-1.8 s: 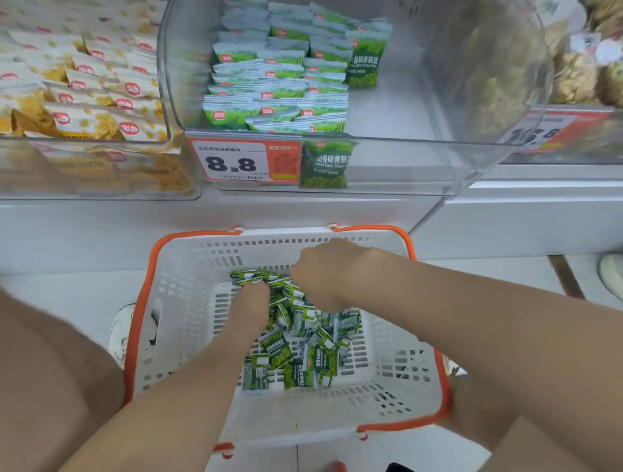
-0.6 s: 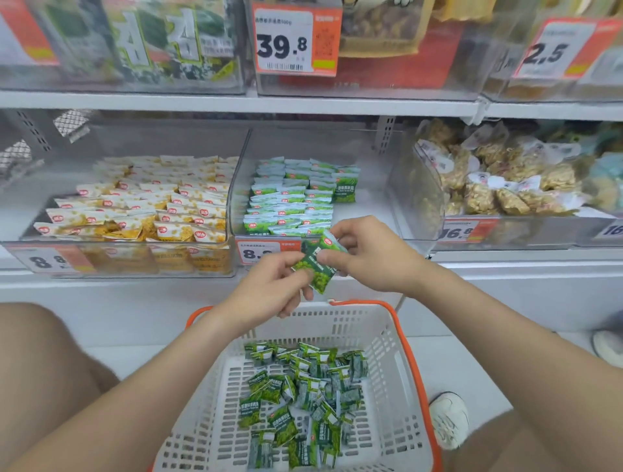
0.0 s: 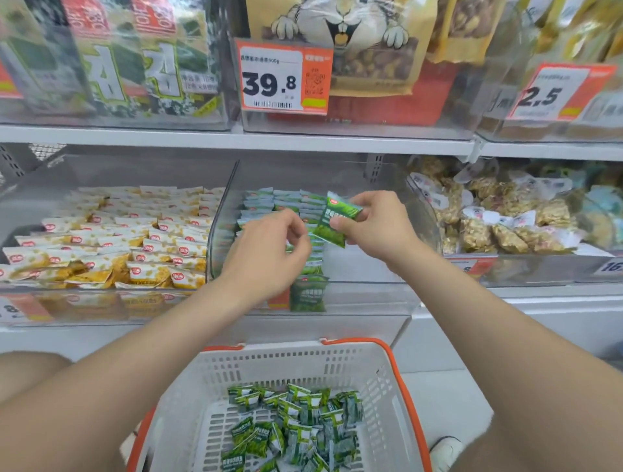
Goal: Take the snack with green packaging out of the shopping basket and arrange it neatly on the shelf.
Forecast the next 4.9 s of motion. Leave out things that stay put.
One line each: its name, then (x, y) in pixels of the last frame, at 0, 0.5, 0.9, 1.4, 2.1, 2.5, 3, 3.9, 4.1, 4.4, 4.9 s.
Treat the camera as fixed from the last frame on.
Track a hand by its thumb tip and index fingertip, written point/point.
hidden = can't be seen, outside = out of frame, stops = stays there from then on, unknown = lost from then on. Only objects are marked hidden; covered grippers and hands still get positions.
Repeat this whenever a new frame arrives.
green snack packet: hidden hidden hidden hidden hidden hidden hidden (320, 307) (317, 272) (345, 219) (335, 230)
left hand: (305, 237)/(306, 239) (316, 258)/(313, 240) (313, 258)/(313, 240) (313, 231)/(300, 252) (262, 381)/(251, 393) (226, 405)/(235, 392) (242, 406)/(246, 404) (309, 330)/(318, 323) (308, 291)/(309, 291) (303, 243)/(298, 250) (308, 257)/(307, 249)
right hand: (330, 219)/(343, 211) (334, 229)/(342, 215) (339, 226)/(360, 205) (330, 229)/(355, 224) (325, 399)/(327, 404) (305, 398)/(302, 403) (306, 389)/(297, 391) (323, 301)/(325, 297) (316, 281)/(319, 270) (340, 230)/(348, 218) (336, 236)/(352, 212)

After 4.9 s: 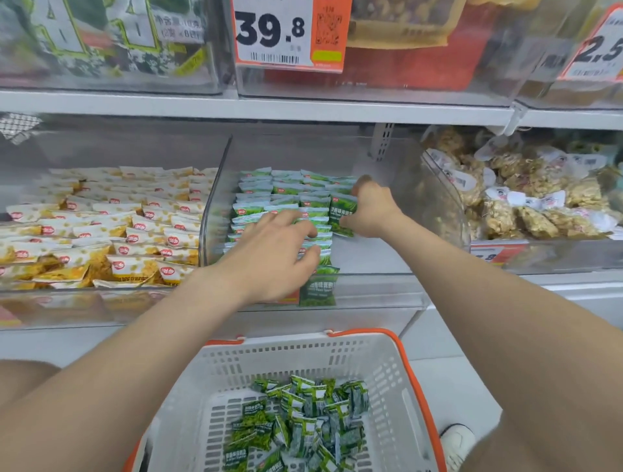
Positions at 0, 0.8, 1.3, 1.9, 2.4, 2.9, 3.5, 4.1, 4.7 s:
green snack packet: hidden hidden hidden hidden (316, 388) (330, 294) (356, 222) (340, 221) (342, 222)
left hand: (317, 247)/(313, 236) (295, 347)/(295, 348) (236, 400)/(245, 398) (239, 431)/(247, 419) (300, 369)/(311, 375) (319, 325)/(316, 310) (300, 249)/(290, 237) (293, 252)/(292, 243) (303, 249)/(301, 237)
right hand: (344, 221)/(361, 194) (321, 282)/(333, 287) (320, 393)/(320, 392) (302, 382)/(298, 378) (326, 420)/(307, 372) (335, 292)/(336, 267) (367, 225)/(389, 230) (346, 222)/(361, 206) (339, 226)/(331, 229)

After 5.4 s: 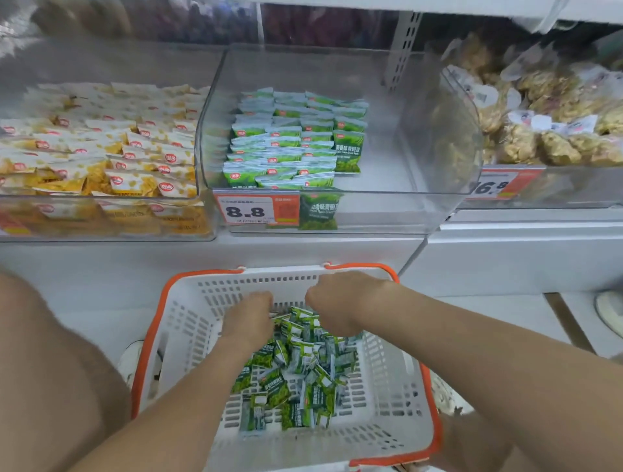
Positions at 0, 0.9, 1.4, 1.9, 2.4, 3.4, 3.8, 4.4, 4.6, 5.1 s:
green snack packet: hidden (282, 309) (352, 254) (368, 145) (362, 154) stops
left hand: (263, 317)/(270, 310) (265, 297)/(268, 292) (329, 267)/(340, 264) (332, 188)/(327, 191) (333, 162)/(316, 174) (336, 238)/(314, 235) (285, 330)/(279, 326) (257, 357)/(275, 339) (259, 337)/(270, 323) (360, 264)/(367, 268)
right hand: (333, 306)/(332, 310) (332, 285)/(309, 281) (351, 259)/(365, 250) (363, 142)/(369, 139) (362, 151)/(377, 128) (364, 215)/(366, 231) (349, 315)/(349, 322) (340, 313)/(332, 318) (331, 303)/(325, 306) (362, 326)/(341, 251)

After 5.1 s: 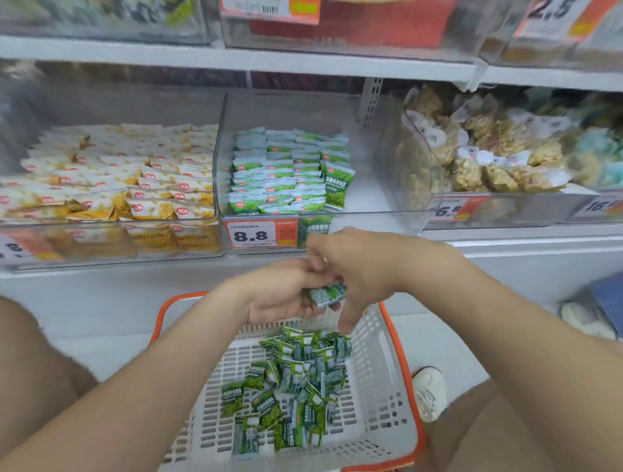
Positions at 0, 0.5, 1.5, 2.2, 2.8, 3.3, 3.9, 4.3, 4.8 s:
green snack packet: (327, 294) (331, 175) (333, 181) (335, 189) (335, 189) (335, 189) (335, 189) (335, 189) hidden
green snack packet: (245, 435) (245, 435) (245, 435) (245, 435) (245, 435) (251, 438) (297, 332) (321, 280) (325, 195)
left hand: (338, 278)/(344, 281) (325, 192)/(337, 184) (309, 191)/(305, 188) (318, 206)/(298, 213) (230, 377)/(233, 378) (254, 433)/(249, 416) (296, 320)/(300, 331) (298, 259)/(280, 286) (298, 213)/(296, 231)
right hand: (340, 331)/(321, 266) (322, 173)/(332, 192) (325, 188)/(341, 167) (347, 161)/(335, 169) (314, 352)/(315, 361) (305, 357)/(300, 359) (299, 338)/(312, 323) (318, 283)/(334, 273) (335, 202)/(327, 196)

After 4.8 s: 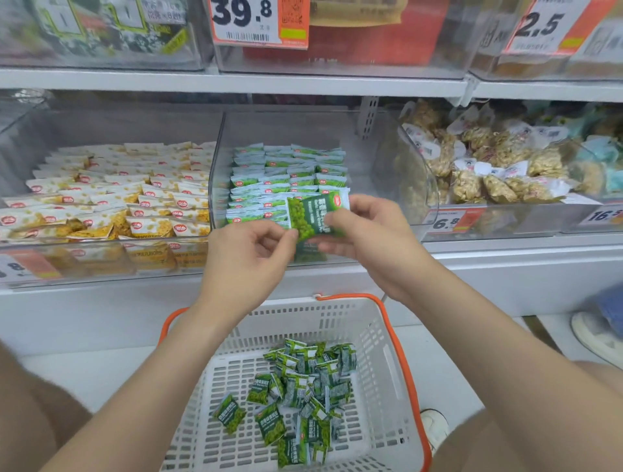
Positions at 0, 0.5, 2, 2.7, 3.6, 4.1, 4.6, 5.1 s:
green snack packet: (317, 214) (339, 211) (336, 210) (336, 210) (336, 210) hidden hidden hidden
green snack packet: (229, 414) (229, 414) (229, 414) (242, 414) (312, 291) (348, 207) (338, 212) (334, 213)
left hand: (292, 231)/(290, 250) (303, 221)/(291, 215) (251, 361)/(257, 359) (236, 432)/(236, 408) (297, 279)/(305, 270) (285, 233)/(287, 215) (294, 246)/(290, 223) (295, 246)/(289, 224)
right hand: (329, 220)/(321, 213) (348, 206)/(349, 197) (317, 343)/(313, 352) (303, 350)/(300, 357) (308, 300)/(323, 291) (340, 207)/(355, 200) (334, 219)/(352, 199) (334, 225)/(359, 204)

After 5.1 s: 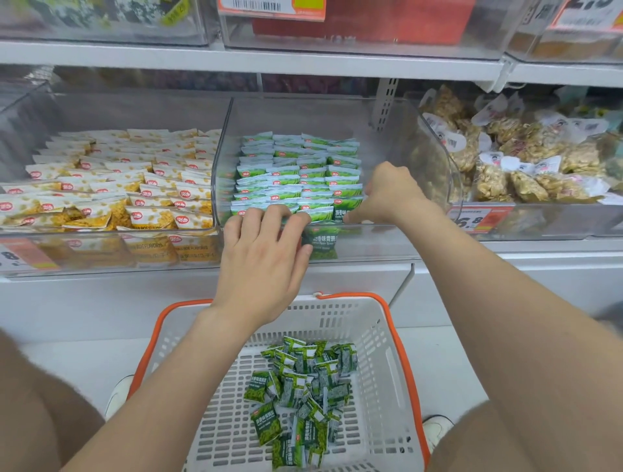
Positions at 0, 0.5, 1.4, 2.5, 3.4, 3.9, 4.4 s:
green snack packet: (258, 385) (258, 385) (268, 387) (339, 268) (349, 211) (345, 211) (339, 206)
left hand: (304, 243)/(297, 219) (282, 245)/(278, 227) (274, 400)/(271, 369) (326, 265)/(333, 255) (331, 221)/(320, 220) (332, 221)/(321, 225) (333, 265)/(311, 267)
right hand: (346, 221)/(374, 200) (350, 226)/(339, 234) (325, 359)/(323, 364) (333, 284)/(343, 272) (353, 220)/(357, 196) (344, 226)/(358, 203) (349, 236)/(343, 237)

